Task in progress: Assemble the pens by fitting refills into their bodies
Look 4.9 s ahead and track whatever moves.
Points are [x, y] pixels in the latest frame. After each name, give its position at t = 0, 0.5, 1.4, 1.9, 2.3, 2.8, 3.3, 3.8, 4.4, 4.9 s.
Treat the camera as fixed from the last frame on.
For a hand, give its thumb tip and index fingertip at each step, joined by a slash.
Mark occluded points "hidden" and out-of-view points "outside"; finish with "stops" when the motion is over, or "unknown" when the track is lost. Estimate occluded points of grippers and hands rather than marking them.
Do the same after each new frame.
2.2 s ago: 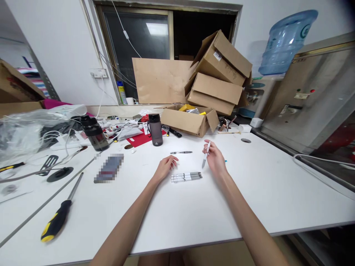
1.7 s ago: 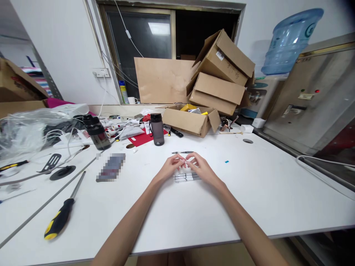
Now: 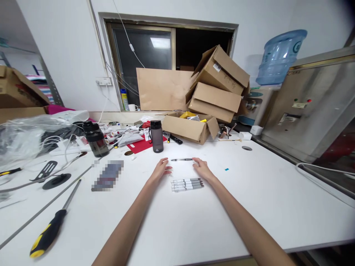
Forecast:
dark grey pen: [182, 160] [181, 162] [181, 162] [180, 165] [181, 166] [182, 167] [183, 166] [182, 166] [183, 166] [185, 164]
left hand: [169, 160]/[169, 159] [172, 162]/[171, 160] [172, 164]/[171, 161] [176, 166]/[177, 164] [180, 169]/[181, 169] [177, 167]/[179, 173] [177, 167]/[179, 171] [179, 166]/[181, 171] [180, 164]/[181, 173] [182, 164]/[186, 168]
right hand: [194, 165]/[191, 160] [193, 163]/[190, 158] [193, 163]/[190, 162] [189, 165]/[187, 170] [190, 165]/[188, 172] [188, 165]/[186, 171] [187, 167]/[185, 164] [187, 164]/[185, 164] [188, 163]/[186, 160] [189, 162]/[189, 154]

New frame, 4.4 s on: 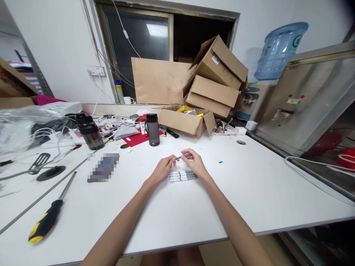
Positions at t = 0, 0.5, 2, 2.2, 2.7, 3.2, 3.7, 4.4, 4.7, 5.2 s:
dark grey pen: [177, 159] [179, 157] [170, 159] [168, 159] stops
thin pen refill: hidden hidden [181, 156] [183, 154] [186, 148] stops
grey pen grip section: hidden [186, 152] [187, 160] [190, 159] [192, 154] stops
left hand: [175, 158]/[176, 166] [177, 157]/[181, 161] [177, 158]/[183, 156] [176, 157]/[179, 152] [173, 159]/[177, 158] stops
right hand: [183, 157]/[181, 153] [184, 156]/[184, 148] [188, 154]/[186, 159] [192, 152]/[191, 157] [192, 149]/[191, 150] [191, 150]/[190, 150] [191, 149]/[190, 150] [194, 147]/[192, 154] stops

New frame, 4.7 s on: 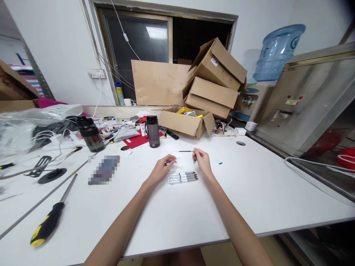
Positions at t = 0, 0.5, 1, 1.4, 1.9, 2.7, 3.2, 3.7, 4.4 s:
thin pen refill: [186, 151] [186, 151] [185, 150] [186, 150] [188, 150] [188, 151] [184, 154] [181, 157] [178, 155]
left hand: [175, 161]/[177, 160] [174, 160]/[177, 160] [173, 159]/[177, 160] [174, 160]/[177, 160] [173, 161]/[176, 159] [170, 156]/[173, 156] stops
right hand: [194, 148]/[193, 157] [193, 150]/[192, 156] [192, 151]/[192, 152] [193, 150]/[192, 151] [195, 149]/[195, 153] [198, 147]/[197, 155] [192, 151]/[192, 158] [189, 155]/[189, 158] [195, 153]/[193, 151]

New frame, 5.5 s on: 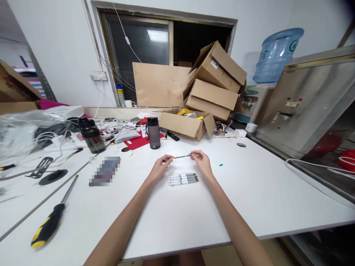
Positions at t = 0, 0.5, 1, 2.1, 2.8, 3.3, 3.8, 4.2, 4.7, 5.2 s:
dark grey pen: [168, 160] [174, 160] [176, 161] [177, 161] [177, 161] [177, 160] [180, 162] [176, 161] [176, 172] [187, 155]
left hand: [173, 159]/[175, 160] [175, 160]/[177, 160] [176, 161]/[178, 162] [176, 161]/[179, 163] [176, 160]/[178, 163] [175, 160]/[177, 166] [178, 161]/[179, 168] [173, 154]/[174, 158] [180, 159]/[181, 168] [178, 158]/[181, 169]
right hand: [192, 154]/[192, 153] [188, 156]/[188, 155] [186, 156]/[187, 157] [189, 158]/[185, 158] [188, 158]/[185, 157] [188, 157]/[186, 157] [191, 156]/[187, 157] [182, 164]/[179, 164] [181, 158]/[178, 160] [199, 147]/[197, 148]

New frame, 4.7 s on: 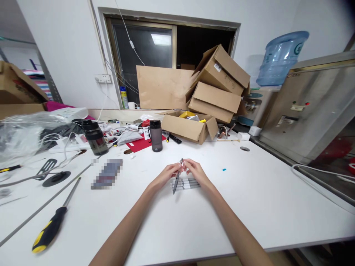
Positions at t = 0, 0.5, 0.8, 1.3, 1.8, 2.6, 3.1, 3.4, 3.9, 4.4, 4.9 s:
dark grey pen: [178, 177] [190, 159] [199, 163] [200, 164] [202, 162] [202, 162] [202, 161] [203, 162] [201, 162] [183, 166] [181, 161]
left hand: [182, 164]/[183, 173] [181, 162]/[184, 174] [172, 160]/[175, 169] [173, 163]/[176, 171] [174, 164]/[176, 172] [174, 165]/[176, 173] [174, 165]/[176, 173] [175, 165]/[176, 173] [176, 163]/[178, 170] [183, 166]/[183, 168] [171, 158]/[171, 161]
right hand: [184, 162]/[181, 165] [202, 151]/[200, 152] [209, 151]/[207, 155] [210, 153]/[210, 156] [211, 152]/[210, 155] [212, 152]/[212, 153] [213, 150]/[211, 153] [213, 151]/[212, 153] [206, 152]/[206, 153] [183, 167]/[182, 165] [192, 162]/[189, 161]

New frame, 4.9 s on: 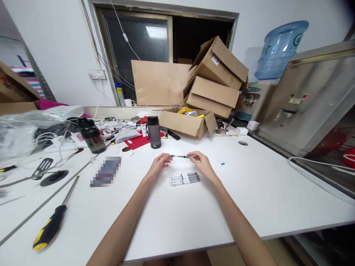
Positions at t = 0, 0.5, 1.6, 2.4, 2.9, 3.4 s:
white pen with grey grip: [184, 175] [184, 175] [184, 175] [185, 175] [182, 170] [182, 160]
dark grey pen: [180, 157] [183, 171] [182, 172] [185, 173] [181, 169] [182, 159]
white pen with grey grip: [184, 177] [184, 177] [184, 177] [185, 177] [182, 173] [182, 161]
white pen with grey grip: [185, 180] [185, 180] [185, 180] [186, 179] [182, 175] [182, 163]
white pen with grey grip: [185, 183] [185, 183] [185, 183] [186, 182] [182, 178] [182, 165]
left hand: [170, 154]/[170, 157] [174, 172]/[173, 174] [173, 166]/[175, 169] [180, 166]/[179, 160] [171, 156]/[174, 154] [177, 149]/[179, 149]
right hand: [191, 157]/[188, 156] [193, 170]/[189, 170] [192, 168]/[187, 170] [188, 163]/[183, 164] [191, 158]/[186, 157] [187, 149]/[184, 151]

